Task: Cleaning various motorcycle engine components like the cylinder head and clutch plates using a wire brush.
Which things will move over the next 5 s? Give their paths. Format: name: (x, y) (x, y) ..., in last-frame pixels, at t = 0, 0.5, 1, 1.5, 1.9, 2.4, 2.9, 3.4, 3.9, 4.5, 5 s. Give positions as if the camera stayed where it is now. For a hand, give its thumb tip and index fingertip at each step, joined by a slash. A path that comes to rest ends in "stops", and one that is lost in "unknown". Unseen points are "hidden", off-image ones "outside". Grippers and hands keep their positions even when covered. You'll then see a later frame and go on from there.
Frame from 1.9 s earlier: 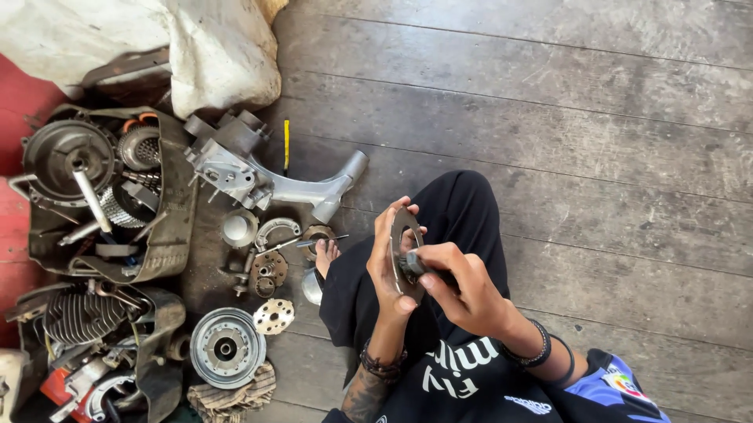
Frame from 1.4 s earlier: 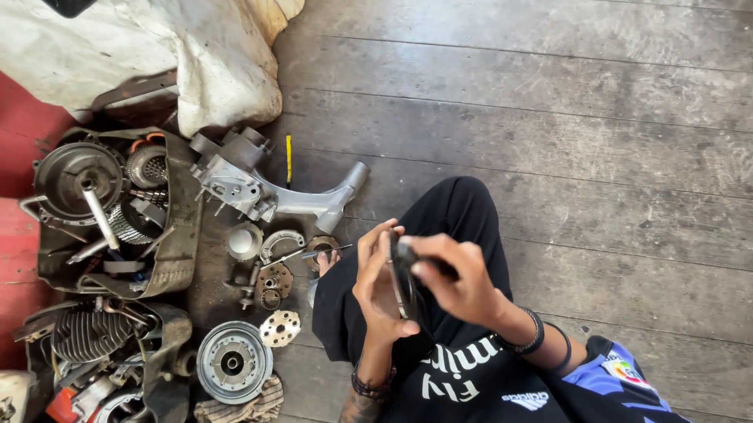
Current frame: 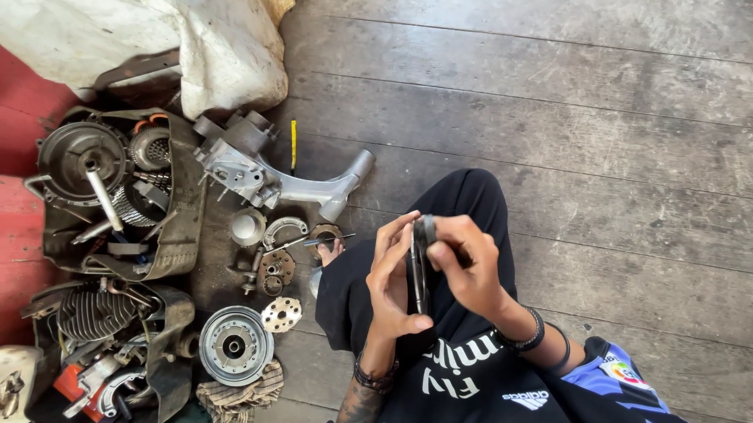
thin metal clutch plate ring: (419, 268) (407, 276) (409, 274) (407, 267) (419, 279) (418, 278) (415, 278) (425, 272) (415, 270) (408, 258) (398, 256)
small dark wire brush: (431, 231) (420, 253) (430, 242) (428, 250) (443, 249) (441, 252) (442, 271) (455, 233) (440, 293) (422, 271) (407, 287)
left hand: (439, 335)/(410, 227) (432, 340)/(405, 231) (423, 341)/(414, 233) (405, 334)/(412, 222) (407, 346)/(427, 233) (416, 348)/(426, 229) (421, 345)/(422, 230) (428, 341)/(430, 225) (426, 335)/(425, 224) (422, 315)/(409, 217) (412, 312)/(402, 217)
right hand: (426, 245)/(424, 237) (420, 254)/(417, 244) (432, 245)/(426, 237) (427, 260)/(419, 249) (440, 260)/(437, 259) (437, 258)/(434, 264) (432, 271)/(438, 261) (447, 249)/(451, 230) (432, 288)/(438, 266) (419, 279)/(423, 264) (410, 290)/(411, 267)

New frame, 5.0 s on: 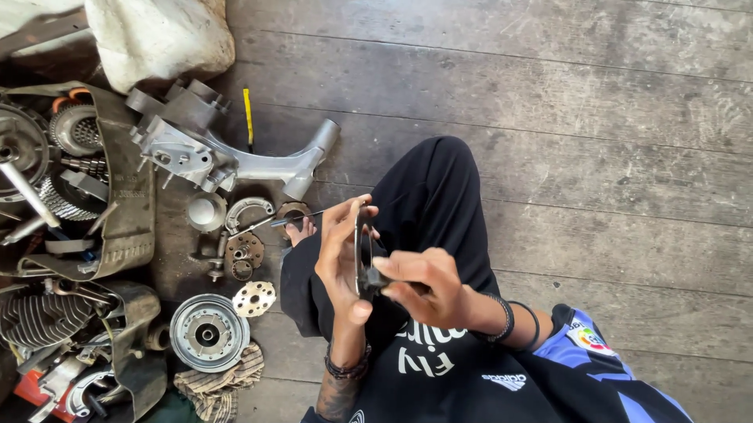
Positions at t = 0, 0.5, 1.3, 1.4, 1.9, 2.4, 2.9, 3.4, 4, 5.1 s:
thin metal clutch plate ring: (362, 253) (372, 259) (382, 264) (390, 267) (397, 256) (377, 259) (374, 260) (377, 261) (388, 260) (400, 262)
small dark wire brush: (375, 280) (385, 252) (407, 271) (410, 243) (412, 213) (392, 231) (390, 267) (392, 262) (408, 236) (417, 232)
left hand: (380, 316)/(366, 205) (384, 327)/(376, 210) (402, 335)/(383, 212) (409, 335)/(390, 213) (410, 327)/(396, 210) (398, 325)/(378, 211) (393, 329)/(378, 214) (406, 328)/(378, 213) (388, 328)/(393, 209) (413, 329)/(397, 209)
right hand: (378, 283)/(379, 257) (387, 264)/(385, 237) (406, 269)/(408, 242) (411, 246)/(409, 250) (415, 231)/(414, 199) (394, 247)/(390, 216) (391, 280)/(390, 249) (396, 269)/(397, 243) (407, 251)/(408, 224) (419, 242)/(417, 210)

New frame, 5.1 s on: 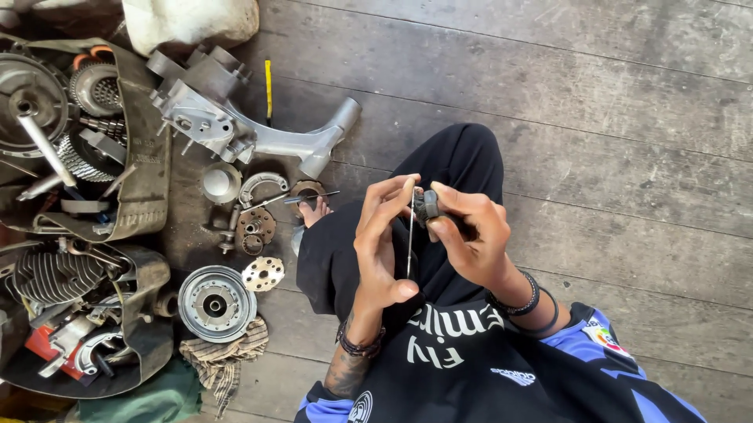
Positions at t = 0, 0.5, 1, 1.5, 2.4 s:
thin metal clutch plate ring: (411, 233) (403, 233) (398, 230) (406, 229) (394, 227)
small dark wire brush: (429, 206) (420, 220) (417, 228) (422, 225) (410, 237)
right hand: (430, 216)/(432, 183) (420, 226)/(422, 198) (417, 232)/(415, 204) (420, 231)/(424, 205) (414, 239)/(411, 211)

